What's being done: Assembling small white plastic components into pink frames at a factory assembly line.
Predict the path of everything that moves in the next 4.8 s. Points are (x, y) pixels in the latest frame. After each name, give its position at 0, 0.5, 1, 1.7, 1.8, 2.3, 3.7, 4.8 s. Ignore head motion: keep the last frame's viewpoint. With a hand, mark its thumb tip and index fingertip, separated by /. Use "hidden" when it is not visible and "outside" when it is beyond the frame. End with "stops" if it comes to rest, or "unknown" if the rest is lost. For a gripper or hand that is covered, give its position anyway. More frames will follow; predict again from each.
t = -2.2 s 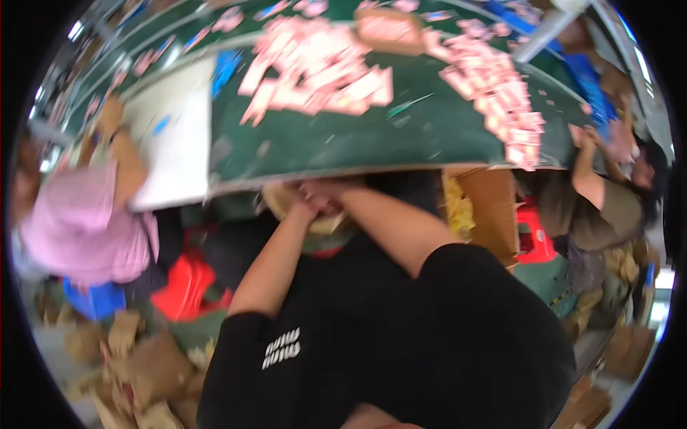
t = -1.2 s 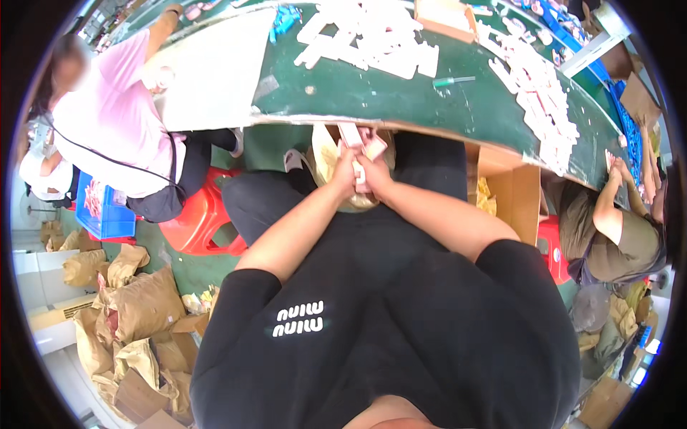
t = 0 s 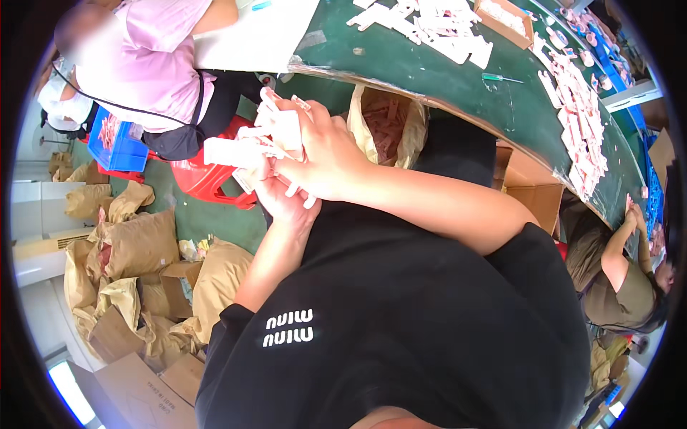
bunch of pink plastic frames: (263, 142) outside outside outside outside outside hidden hidden
left hand: (255, 157)/(270, 125) outside outside outside outside (401, 39)/(387, 2) (396, 47)/(388, 21) (452, 129)/(456, 122)
right hand: (280, 166)/(287, 100) outside outside (424, 1)/outside (428, 4)/outside (442, 3)/outside (481, 4)/outside (469, 75)/(451, 53)

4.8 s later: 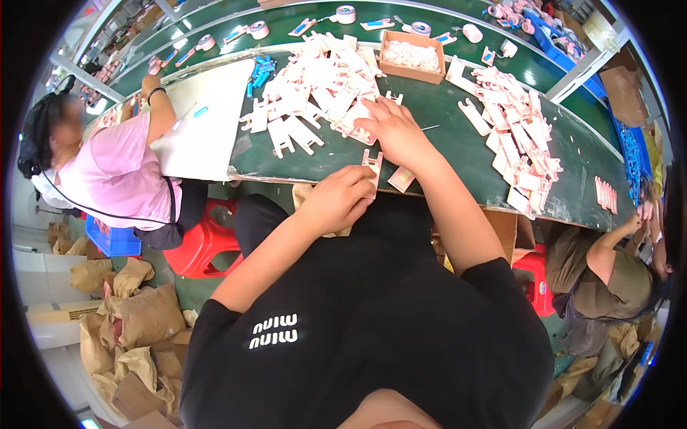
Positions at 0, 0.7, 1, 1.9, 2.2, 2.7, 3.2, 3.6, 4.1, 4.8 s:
green-handled screwdriver: (428, 129) (428, 129) (428, 129) (428, 129) (428, 129) (428, 129) (406, 128) (452, 157) (456, 137) (481, 136)
pink plastic frame: (403, 177) (447, 175) (437, 167) (418, 157) (418, 157) (418, 157) (418, 157) (439, 164) (442, 154) (442, 154)
pink plastic frame: (371, 169) (419, 167) (421, 166) (417, 156) stops
pink plastic frame: hidden hidden hidden hidden hidden (368, 155) (376, 156) (388, 159) (388, 146) (388, 146)
left hand: (368, 200)/(370, 193) (403, 192)/(410, 182) (405, 192)/(412, 175) (323, 126)/(325, 111) (327, 137)/(326, 129) (358, 179)/(361, 157) (374, 185)/(373, 175) (391, 186)/(391, 167) (347, 125)/(354, 112) (319, 113)/(323, 100)
right hand: (385, 135)/(362, 120) (455, 155)/(449, 149) (440, 158)/(440, 134) (387, 123)/(387, 99) (388, 125)/(397, 103) (379, 172)/(382, 155) (420, 129)/(415, 120) (448, 159)/(463, 150) (446, 140)/(463, 136) (465, 139)/(462, 135)

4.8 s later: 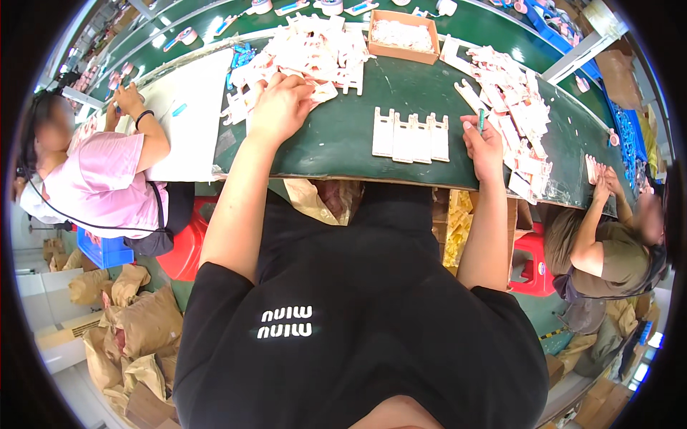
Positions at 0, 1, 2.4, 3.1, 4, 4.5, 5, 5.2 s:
green-handled screwdriver: (481, 120) (473, 124) (466, 124) stops
pink plastic frame: hidden hidden (301, 99) (323, 126) (334, 136) stops
left hand: (306, 101)/(310, 87) (349, 110)/(340, 110) (299, 119)/(297, 112) (311, 148)/(314, 142) (242, 117)/(256, 97) (308, 129)/(298, 115) (297, 136)/(299, 120) (294, 132)/(299, 121)

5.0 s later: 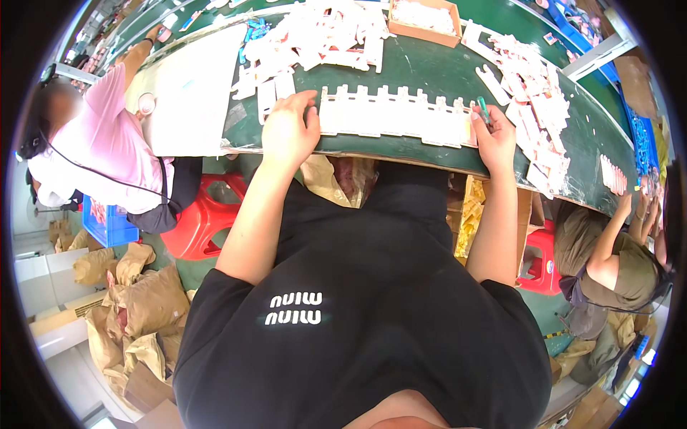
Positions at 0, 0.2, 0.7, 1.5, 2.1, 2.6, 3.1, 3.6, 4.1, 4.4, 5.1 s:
green-handled screwdriver: (484, 109) (484, 109) (485, 109) (485, 110) (488, 107) (483, 43) (434, 16) (443, 14) (446, 6) (402, 61) (420, 196)
pink plastic frame: (284, 85) (284, 85) (277, 92) (308, 106) (318, 111) stops
left hand: (311, 110)/(314, 95) (308, 107)/(314, 95) (289, 109)/(286, 102) (313, 108)/(306, 95) (305, 111)/(302, 101) (304, 113)/(304, 112) (313, 118)/(312, 120) (308, 118)/(308, 120) (306, 114)/(306, 116) (297, 122)/(322, 118) (379, 168)/(418, 177)
right hand: (472, 114)/(473, 113) (473, 114)/(473, 112) (475, 115)/(474, 111) (475, 114)/(474, 111) (482, 112)/(484, 109) (470, 38)/(473, 46) (428, 27)/(437, 21) (432, 16)/(444, 19) (433, 8)/(440, 10) (374, 66)/(370, 62) (414, 198)/(397, 187)

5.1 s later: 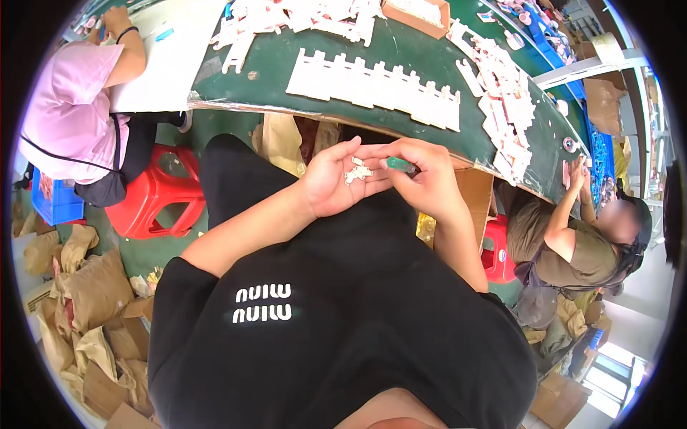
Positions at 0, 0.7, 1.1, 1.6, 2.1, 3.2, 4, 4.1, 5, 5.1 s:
green-handled screwdriver: (400, 165) (405, 150) (442, 11) (444, 2) (334, 162) (387, 179) (381, 179) (386, 174) (456, 104) (455, 105)
handful of small white plastic components: (357, 171) (345, 173) (347, 180) (312, 162) (320, 160) (360, 178) (353, 178) (353, 177) stops
left hand: (356, 136)/(394, 149) (343, 139)/(381, 150) (351, 150)/(379, 165) (309, 131)/(342, 142) (312, 125)/(351, 139) (360, 146)/(390, 163) (351, 154)/(378, 159) (350, 151)/(378, 157) (355, 142)/(384, 157) (355, 142)/(384, 158)
right hand: (393, 166)/(378, 153) (395, 151)/(382, 137) (432, 17)/(444, 14) (432, 8)/(442, 10) (337, 165)/(322, 155) (388, 186)/(378, 173) (382, 181)/(378, 168) (385, 177)/(383, 165) (451, 106)/(453, 99) (451, 108)/(453, 99)

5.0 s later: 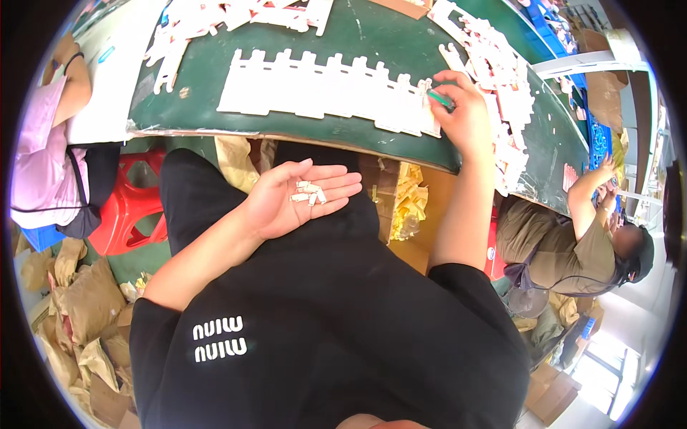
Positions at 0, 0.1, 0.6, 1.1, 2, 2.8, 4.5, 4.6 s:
green-handled screwdriver: (440, 100) (438, 101) (439, 102) (440, 102) (437, 111) (474, 122) (438, 117) (438, 118)
left hand: (308, 158)/(347, 171) (308, 159)/(346, 172) (309, 148)/(355, 171) (308, 150)/(354, 174) (300, 155)/(346, 174) (309, 148)/(354, 174) (295, 153)/(347, 176) (295, 152)/(346, 176)
right hand: (433, 102)/(436, 93) (433, 104)/(436, 94) (437, 105)/(437, 97) (430, 102)/(432, 94) (433, 106)/(435, 99) (464, 107)/(461, 100) (430, 119)/(435, 104) (432, 119)/(436, 103)

